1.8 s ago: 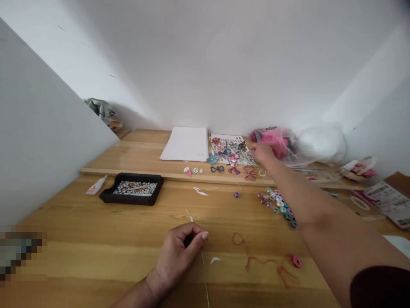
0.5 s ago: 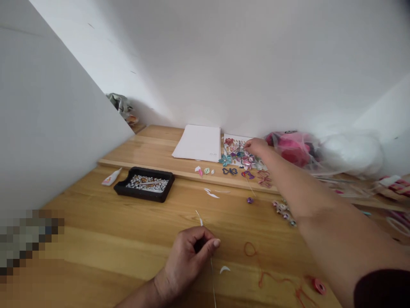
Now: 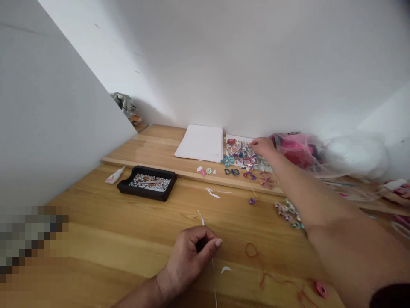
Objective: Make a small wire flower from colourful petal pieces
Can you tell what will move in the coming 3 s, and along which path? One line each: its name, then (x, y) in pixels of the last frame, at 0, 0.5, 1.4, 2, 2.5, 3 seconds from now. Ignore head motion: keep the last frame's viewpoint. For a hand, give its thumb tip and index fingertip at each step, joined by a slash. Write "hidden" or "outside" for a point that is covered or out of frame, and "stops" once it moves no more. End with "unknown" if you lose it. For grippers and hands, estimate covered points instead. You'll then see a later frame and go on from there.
teal petal flower: (227, 161) (227, 161) (227, 161) (229, 161) (239, 153) (228, 162)
right hand: (250, 146)/(249, 147) (239, 152)/(237, 151) (242, 154)/(239, 153) (230, 157)/(233, 158) (241, 146)/(243, 148) (231, 157)/(233, 159)

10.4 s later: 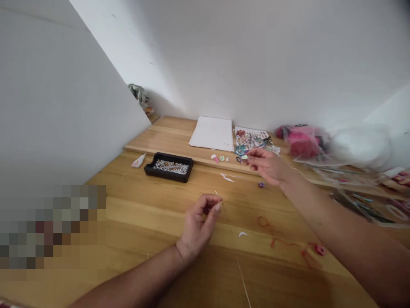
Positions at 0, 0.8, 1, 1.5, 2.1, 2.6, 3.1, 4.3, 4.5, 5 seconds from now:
thin gold wire with white petal piece: (233, 241) (227, 245) (228, 246) (230, 245) (229, 248) (228, 249) (229, 252) stops
multicoloured petal flower: (245, 157) (215, 202) (216, 202) (218, 202) (220, 208) (224, 208) (227, 208) (226, 211) stops
left hand: (220, 206)/(220, 201) (216, 203)/(211, 189) (217, 203)/(214, 196) (220, 205)/(216, 200) (223, 209)/(220, 205) (212, 198)/(224, 203) (225, 210)/(223, 208) (224, 212)/(221, 212) stops
right hand: (245, 159)/(245, 156) (220, 201)/(221, 199) (222, 202)/(222, 199) (221, 199)/(219, 195) (224, 200)/(224, 204) (226, 199)/(229, 199) (225, 203)/(230, 203) (228, 207)/(231, 208) stops

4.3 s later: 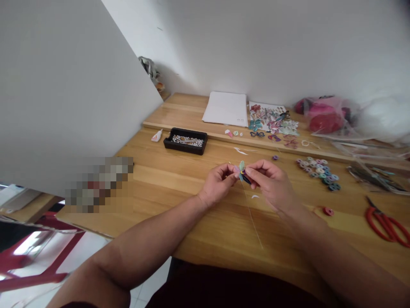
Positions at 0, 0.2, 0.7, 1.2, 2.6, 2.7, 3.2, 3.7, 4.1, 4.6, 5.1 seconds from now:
multicoloured petal flower: (243, 174) (243, 173) (241, 173) (239, 170) (244, 178) (244, 179) (261, 169) (302, 207) (311, 225) (302, 213) (312, 221)
left hand: (242, 174)/(238, 175) (243, 175)/(238, 175) (242, 174)/(237, 176) (241, 172)/(235, 174) (248, 181)/(241, 182) (248, 182)/(240, 181) (267, 177)/(254, 174) (307, 215)/(292, 203) (314, 232)/(295, 221) (301, 218)/(285, 212) (319, 230)/(296, 219)
right hand: (245, 169)/(248, 172) (245, 170)/(249, 172) (245, 170)/(247, 173) (246, 173)/(245, 167) (254, 178)/(252, 183) (257, 181)/(255, 186) (296, 189)/(286, 193) (319, 206)/(306, 203) (333, 228)/(314, 218) (336, 225)/(319, 227) (326, 227)/(311, 220)

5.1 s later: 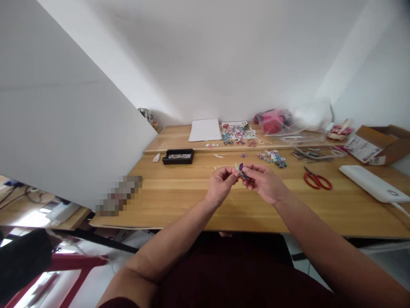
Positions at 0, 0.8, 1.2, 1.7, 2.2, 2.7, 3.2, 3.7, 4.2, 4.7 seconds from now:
multicoloured petal flower: (241, 171) (242, 172) (237, 175) (235, 174) (235, 174) (242, 170) (252, 175) (255, 181) (259, 185) (257, 184)
left hand: (242, 172)/(238, 175) (238, 170)/(239, 175) (236, 175)/(234, 178) (234, 176)/(233, 178) (235, 177)/(231, 179) (243, 173)/(239, 177) (253, 178)/(247, 181) (256, 183)/(251, 185) (259, 189)/(256, 191) (258, 187)/(255, 190)
right hand: (243, 169)/(243, 172) (240, 168)/(242, 170) (240, 168)/(241, 173) (244, 172)/(242, 172) (250, 175)/(249, 178) (253, 178)/(252, 175) (264, 178)/(258, 172) (261, 177)/(257, 177) (260, 177)/(259, 181) (261, 176)/(260, 179)

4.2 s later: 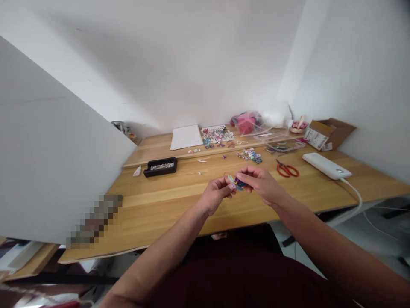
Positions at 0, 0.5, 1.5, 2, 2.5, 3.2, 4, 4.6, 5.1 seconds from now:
multicoloured petal flower: (236, 182) (235, 182) (236, 189) (236, 190) (231, 186) (224, 178) (225, 181) (224, 182) (228, 184)
left hand: (237, 186)/(235, 188) (236, 185)/(234, 187) (237, 190)/(235, 192) (237, 192)/(235, 193) (231, 186)/(230, 189) (228, 183)/(226, 184) (227, 184)/(227, 185) (226, 184)/(225, 185) (229, 186)/(227, 187)
right hand: (236, 175)/(236, 179) (236, 174)/(237, 177) (229, 177)/(231, 182) (231, 180)/(232, 184) (234, 177)/(233, 178) (226, 186)/(224, 185) (233, 188)/(230, 186) (229, 188)/(227, 184) (237, 181)/(236, 180)

